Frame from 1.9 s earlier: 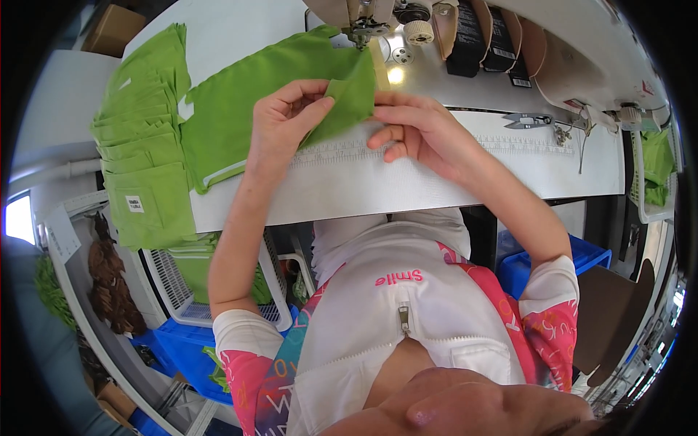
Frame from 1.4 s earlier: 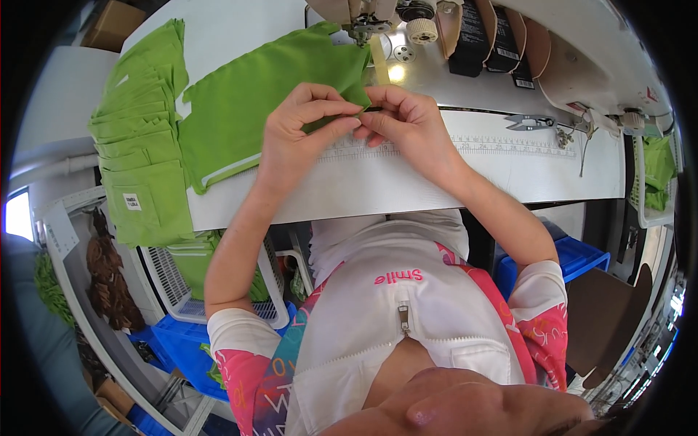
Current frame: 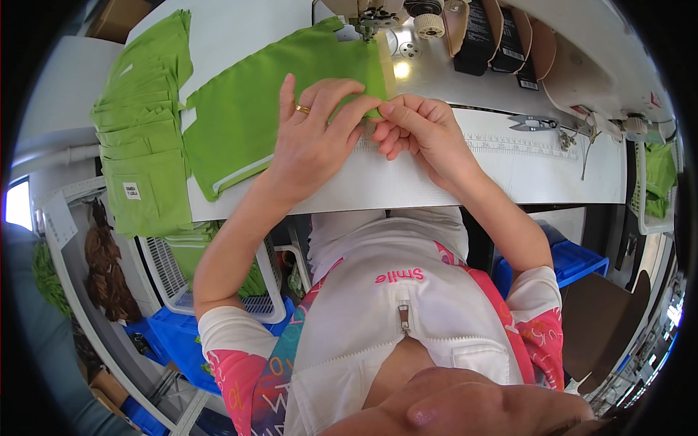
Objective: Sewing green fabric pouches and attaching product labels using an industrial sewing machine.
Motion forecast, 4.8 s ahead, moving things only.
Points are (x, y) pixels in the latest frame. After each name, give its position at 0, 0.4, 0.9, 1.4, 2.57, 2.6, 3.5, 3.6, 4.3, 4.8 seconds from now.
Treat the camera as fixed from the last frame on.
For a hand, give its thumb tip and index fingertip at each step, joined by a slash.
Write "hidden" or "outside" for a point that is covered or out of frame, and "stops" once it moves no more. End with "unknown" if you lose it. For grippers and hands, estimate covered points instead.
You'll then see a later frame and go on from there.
green fabric pouch with white zipper: (267, 104) (269, 97) (277, 90) (269, 66) (257, 55) (257, 55) (240, 54) (242, 51) (298, 123) (301, 162)
left hand: (352, 126)/(372, 103) (349, 121)/(362, 113) (349, 132)/(361, 122) (358, 82)/(364, 77) (348, 55)/(360, 46) (349, 53)/(360, 45) (337, 56)/(353, 47) (339, 57)/(355, 50) (327, 160)/(305, 101) (361, 202)/(330, 135)
right hand: (387, 105)/(373, 119) (384, 116)/(377, 129) (397, 76)/(379, 55) (397, 79)/(382, 61) (401, 58)/(383, 43) (400, 58)/(383, 43) (393, 64)/(383, 48) (392, 66)/(382, 50) (376, 108)/(378, 78) (389, 166)/(394, 176)

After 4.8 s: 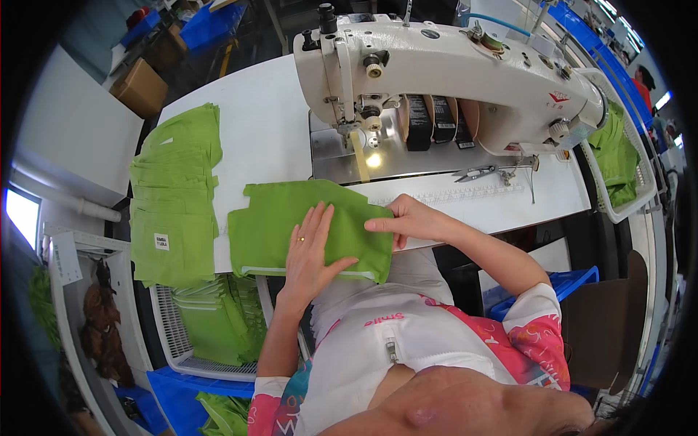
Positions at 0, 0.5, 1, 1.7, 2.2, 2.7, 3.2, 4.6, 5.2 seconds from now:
green fabric pouch with white zipper: (305, 227) (309, 230) (331, 202) (320, 198) (320, 216) (322, 231) (320, 223) (274, 242) (301, 177)
left hand: (351, 259)/(325, 208) (355, 236)/(341, 215) (324, 213)/(317, 198) (322, 193)/(318, 184) (331, 196)/(330, 189) (326, 207)/(323, 189) (308, 191)/(310, 182) (248, 214)/(254, 206) (343, 150)/(338, 144)
right hand: (366, 224)/(373, 235) (358, 217)/(362, 219) (357, 186)/(362, 193) (375, 182)/(375, 173) (354, 221)/(356, 201) (356, 222)/(367, 215) (349, 202)/(354, 192) (310, 232)/(296, 222) (365, 194)/(356, 180)

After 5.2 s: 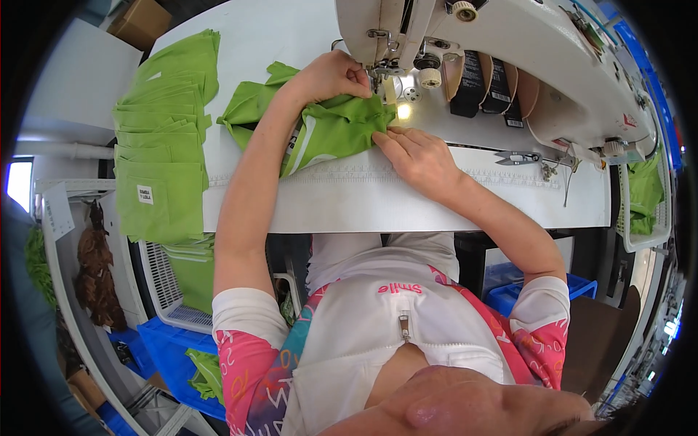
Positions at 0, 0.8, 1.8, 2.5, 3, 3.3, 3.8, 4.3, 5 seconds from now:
green fabric pouch with white zipper: (314, 122) (322, 112) (300, 68) (306, 60) (290, 167) (334, 163) (343, 161) (345, 185) (346, 210)
left hand: (370, 95)/(364, 87) (371, 88)/(372, 61) (361, 107)/(370, 97) (249, 48)/(247, 58) (308, 226)/(327, 211) (392, 243)/(383, 219) (344, 167)/(339, 156) (319, 139)/(320, 138) (329, 161)/(325, 149)
right hand: (392, 154)/(384, 137) (392, 139)/(386, 128) (403, 118)/(388, 105) (417, 138)/(408, 123) (382, 175)/(364, 169) (390, 183)/(384, 172) (422, 151)/(430, 149) (428, 162)/(418, 153) (387, 193)/(392, 176)

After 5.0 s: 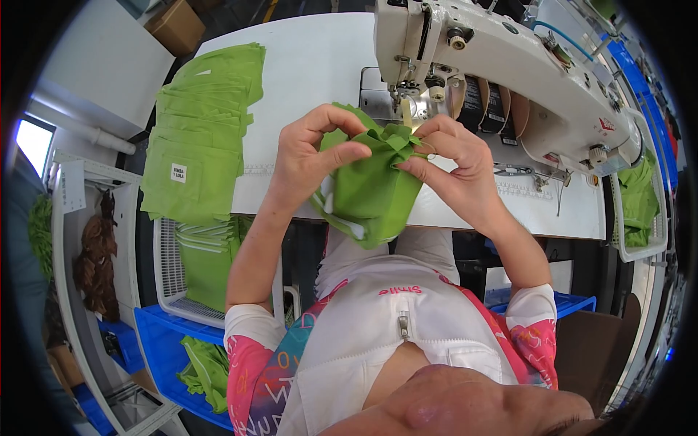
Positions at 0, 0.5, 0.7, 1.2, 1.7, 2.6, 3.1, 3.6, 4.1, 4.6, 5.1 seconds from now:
green fabric pouch with white zipper: (371, 180) (362, 182) (366, 184) (370, 184) (369, 181) (347, 128) (347, 118) (351, 118) (339, 91) (331, 68) (340, 85)
left hand: (362, 141)/(360, 132) (348, 139)/(347, 135) (351, 147)/(350, 142) (356, 156)/(349, 152) (339, 146)/(339, 142) (388, 114)/(385, 107) (390, 105)/(390, 84) (382, 110)/(379, 91) (378, 137)/(391, 128) (375, 100)/(380, 94) (307, 98)/(299, 69)
right hand: (402, 169)/(407, 156) (397, 168)/(412, 163) (402, 166)/(408, 159) (414, 166)/(419, 158) (418, 160)/(412, 151) (406, 161)/(400, 146) (406, 151)/(400, 139) (405, 151)/(400, 142) (415, 144)/(403, 133) (428, 133)/(415, 117) (406, 172)/(399, 160)

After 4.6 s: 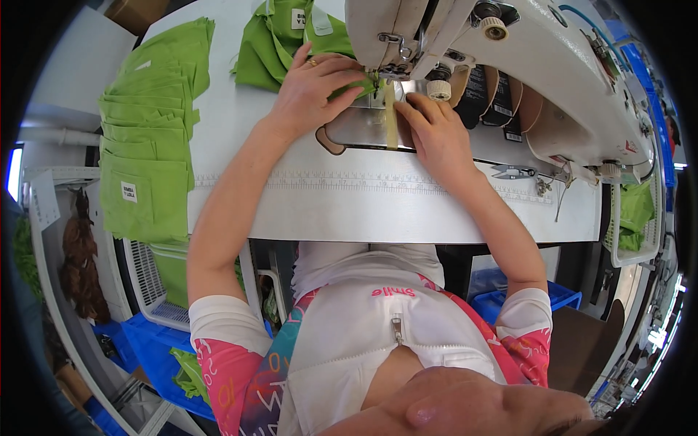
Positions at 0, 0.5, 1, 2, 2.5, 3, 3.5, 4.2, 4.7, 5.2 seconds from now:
green fabric pouch with white zipper: (289, 46) (307, 63) (266, 169) (189, 388) (202, 373) stops
green fabric panel with white label: (142, 194) (142, 194) (142, 194) (142, 194) (142, 194) (178, 196) (234, 185) (221, 235) (410, 314) (407, 295)
green fabric panel with white zipper strip: hidden hidden (191, 280) (191, 280) (191, 280) (176, 275) (189, 281) (234, 316) (363, 294) (388, 283)
left hand: (349, 83)/(356, 75) (264, 82)/(252, 47) (220, 198)/(213, 170) (188, 377)/(180, 374) (195, 265)/(195, 254) (193, 270)/(189, 269) (187, 267)/(177, 264) (211, 294)/(198, 288) (371, 242)/(353, 226) (387, 242)/(380, 224)
right hand: (416, 123)/(401, 104) (388, 176)/(379, 164) (324, 185)/(322, 155) (357, 161)/(352, 160) (253, 193)/(252, 187) (241, 149)/(249, 148) (306, 116)/(308, 112) (303, 154)/(294, 144) (397, 234)/(395, 211) (415, 246)/(418, 233)

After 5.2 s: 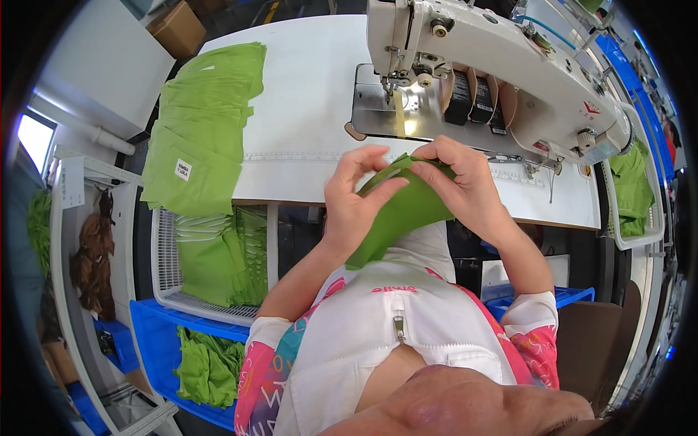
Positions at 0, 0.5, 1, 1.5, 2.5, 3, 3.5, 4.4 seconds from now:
green fabric panel with white label: (412, 196) (408, 196) (411, 186) (404, 183) (411, 182) (411, 180) (407, 183) (406, 177)
green fabric panel with white zipper strip: (399, 211) (402, 216) (409, 206) (403, 203) (406, 198) stops
left hand: (396, 176)/(391, 161) (393, 158)/(395, 151) (401, 169)/(398, 159) (399, 171)/(400, 163) (398, 165)/(403, 154) (401, 166)/(399, 157) (400, 169)/(400, 159) (394, 161)/(395, 151)

